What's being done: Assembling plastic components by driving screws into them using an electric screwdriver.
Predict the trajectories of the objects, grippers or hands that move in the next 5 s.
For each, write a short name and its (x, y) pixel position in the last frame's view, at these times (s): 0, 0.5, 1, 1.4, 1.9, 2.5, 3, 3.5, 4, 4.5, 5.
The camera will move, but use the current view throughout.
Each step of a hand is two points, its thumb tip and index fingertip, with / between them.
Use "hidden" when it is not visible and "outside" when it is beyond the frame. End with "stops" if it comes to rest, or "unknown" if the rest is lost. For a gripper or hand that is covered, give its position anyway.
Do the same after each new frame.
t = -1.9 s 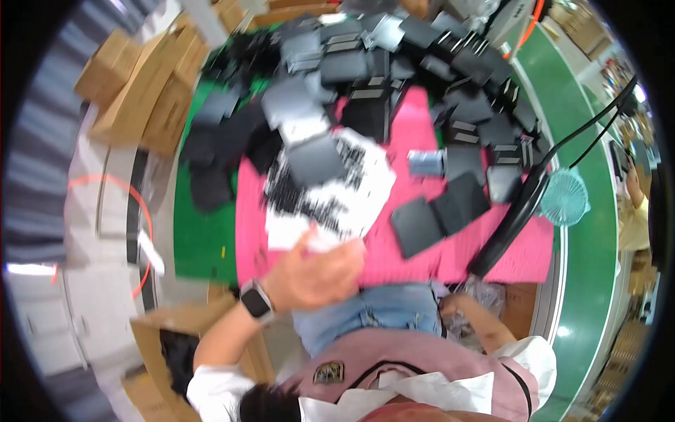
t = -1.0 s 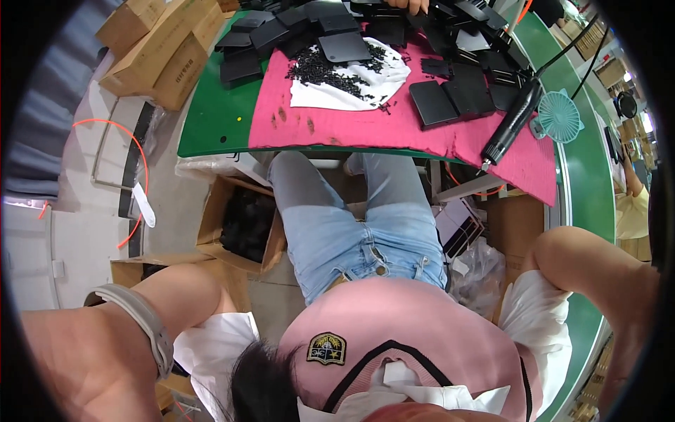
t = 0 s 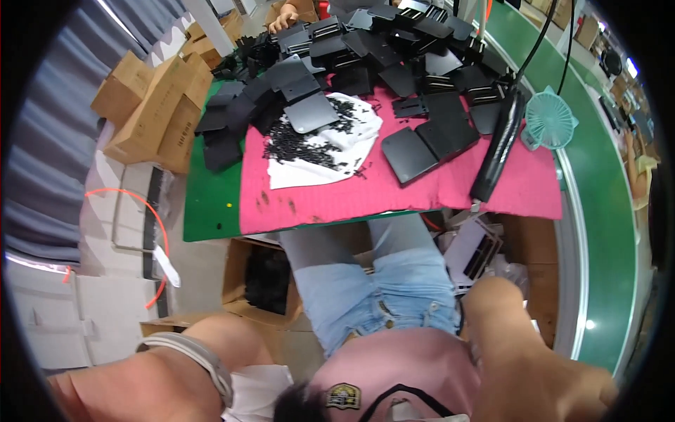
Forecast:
black electric screwdriver: (499, 146) (499, 146) (481, 121) (505, 47) (471, 2) (476, 15) (486, 23) (458, 26) (479, 8) (475, 18) (492, 26)
black hinged plastic stand: (430, 143) (430, 143) (430, 143) (430, 143) (430, 143) (430, 143) (430, 140) (425, 137) (421, 117) stops
left hand: (136, 371)/(93, 343) (167, 323)/(123, 302) (315, 155)/(306, 152) (326, 126)/(321, 126) (398, 123)/(402, 119) (403, 141)/(400, 133) (413, 126)/(403, 123) (412, 128)/(399, 121) (388, 116)/(385, 107) (340, 104)/(336, 104) (405, 126)/(410, 125)
right hand: (572, 389)/(562, 406) (513, 140)/(529, 123) (472, 117)/(475, 107) (533, 65)/(487, 37) (579, 69)/(532, 18) (545, 45)/(501, 13) (469, 42)/(453, 28) (423, 51)/(424, 47) (518, 64)/(479, 33) (519, 62)/(479, 35) (567, 67)/(524, 28)

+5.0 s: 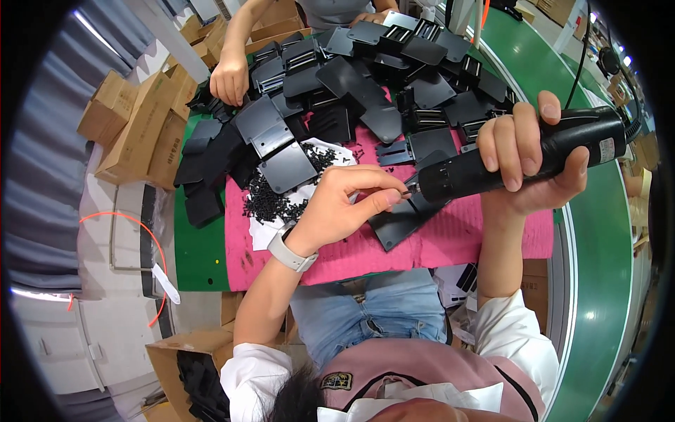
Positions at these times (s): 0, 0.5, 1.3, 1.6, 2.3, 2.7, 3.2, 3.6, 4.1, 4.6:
black electric screwdriver: (522, 155) (514, 159) (525, 162) (524, 154) (534, 170) (520, 153) (505, 151) (487, 149) (511, 153) (537, 172)
black hinged plastic stand: (411, 209) (411, 209) (425, 197) (428, 198) (196, 286) hidden hidden hidden hidden hidden
black hinged plastic stand: (273, 142) (273, 142) (273, 142) (273, 142) (273, 142) (273, 142) (273, 142) (276, 130) (400, 224) (398, 224)
left hand: (395, 195)/(401, 191) (402, 212)/(403, 184) (413, 232)/(413, 189) (416, 231)/(417, 189) (235, 277)/(194, 266) (184, 382)/(190, 381) (185, 216)/(179, 206) (303, 135)/(261, 130) (395, 247)/(400, 204) (320, 165)/(314, 160)
right hand: (592, 162)/(556, 108) (582, 155)/(542, 103) (479, 199)/(474, 162) (476, 189)/(472, 160) (528, 155)/(520, 129) (502, 136)/(495, 115) (495, 128)/(494, 114) (474, 134)/(476, 130) (505, 139)/(496, 114) (511, 199)/(504, 140)

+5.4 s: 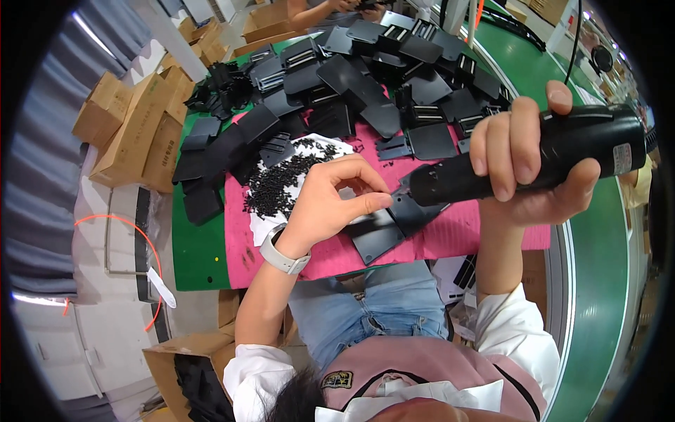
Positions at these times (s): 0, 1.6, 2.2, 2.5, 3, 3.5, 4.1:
black electric screwdriver: (527, 156) (463, 117) (507, 138) (495, 145) (504, 154) (493, 162) (496, 160)
left hand: (383, 198)/(385, 188) (386, 197)/(363, 192) (327, 160)/(319, 155) (311, 160)/(305, 165) (365, 176)/(365, 170) (372, 194)/(374, 184) (383, 210)/(389, 177)
right hand: (599, 185)/(547, 83) (417, 159)/(413, 124) (541, 163)/(490, 99) (530, 158)/(484, 108) (580, 161)/(534, 96) (564, 170)/(517, 108) (565, 137)/(521, 97)

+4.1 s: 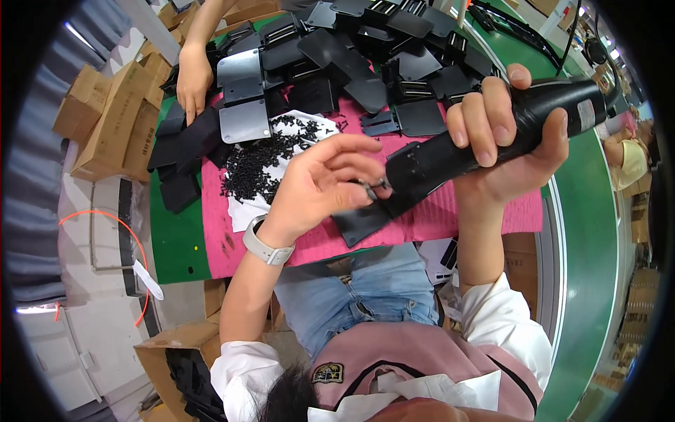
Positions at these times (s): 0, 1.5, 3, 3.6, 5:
black electric screwdriver: (496, 135) (549, 189) (544, 219) (550, 267) (534, 133)
black hinged plastic stand: (385, 209) (399, 188) hidden hidden hidden
black hinged plastic stand: (243, 93) (243, 93) (238, 84) (401, 191) (401, 191)
left hand: (370, 188)/(375, 153) (402, 219)/(396, 176) (258, 95)/(226, 85) (387, 154)/(391, 144) (380, 137)/(382, 128)
right hand: (570, 116)/(525, 69) (531, 234)/(510, 160) (541, 250)/(529, 189) (535, 331)/(530, 284) (613, 160)/(581, 76)

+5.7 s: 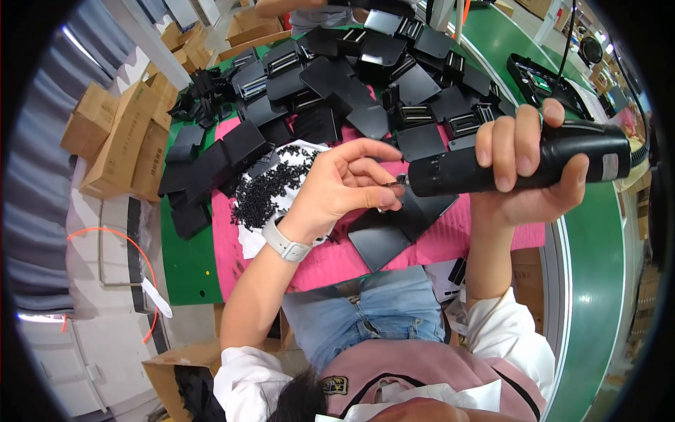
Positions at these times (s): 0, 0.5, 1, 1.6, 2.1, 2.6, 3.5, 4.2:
black electric screwdriver: (519, 161) (509, 148) (480, 134) (500, 138) (509, 159) (508, 165) (522, 222) (539, 231)
left hand: (393, 193)/(396, 161) (391, 205)/(390, 188) (390, 208)/(381, 195) (388, 186)/(382, 176) (390, 177)/(391, 174) (400, 195)/(403, 191) (408, 218)/(402, 193) (414, 235)/(405, 195)
right hand: (593, 168)/(556, 100) (498, 170)/(461, 111) (425, 177)/(421, 140) (507, 158)/(467, 111) (579, 155)/(538, 106) (582, 164)/(543, 112) (489, 266)/(481, 198) (560, 268)/(552, 201)

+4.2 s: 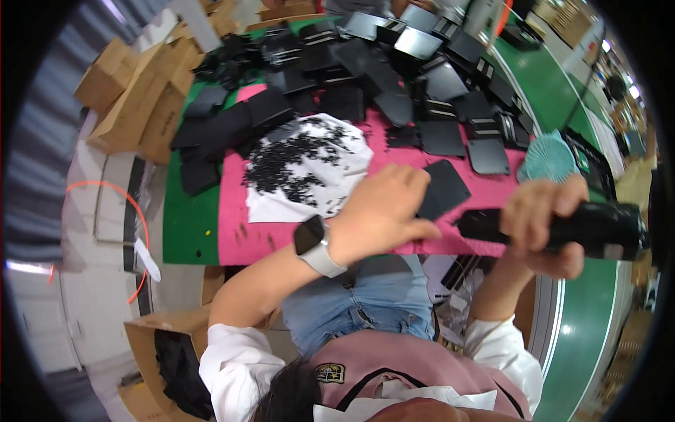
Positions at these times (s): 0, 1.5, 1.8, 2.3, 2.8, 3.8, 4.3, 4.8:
black electric screwdriver: (554, 228) (554, 268) (548, 287) (547, 258) (560, 185) (534, 142) (527, 130) (523, 130)
black hinged plastic stand: hidden (309, 74) (423, 201) (417, 201) (417, 201) (416, 204) (414, 206) (420, 204)
left hand: (425, 224)/(422, 182) (315, 102)/(290, 82) (412, 228)/(425, 190) (388, 148)/(377, 146) (412, 158)/(411, 156) (406, 183)/(402, 164) (409, 185)/(397, 170) (412, 187)/(393, 176)
right hand: (570, 267)/(568, 202) (562, 299)/(564, 252) (553, 334)/(559, 291) (558, 312)/(559, 259) (603, 233)/(591, 147) (530, 140)/(501, 103) (495, 138)/(478, 106) (508, 130)/(487, 100)

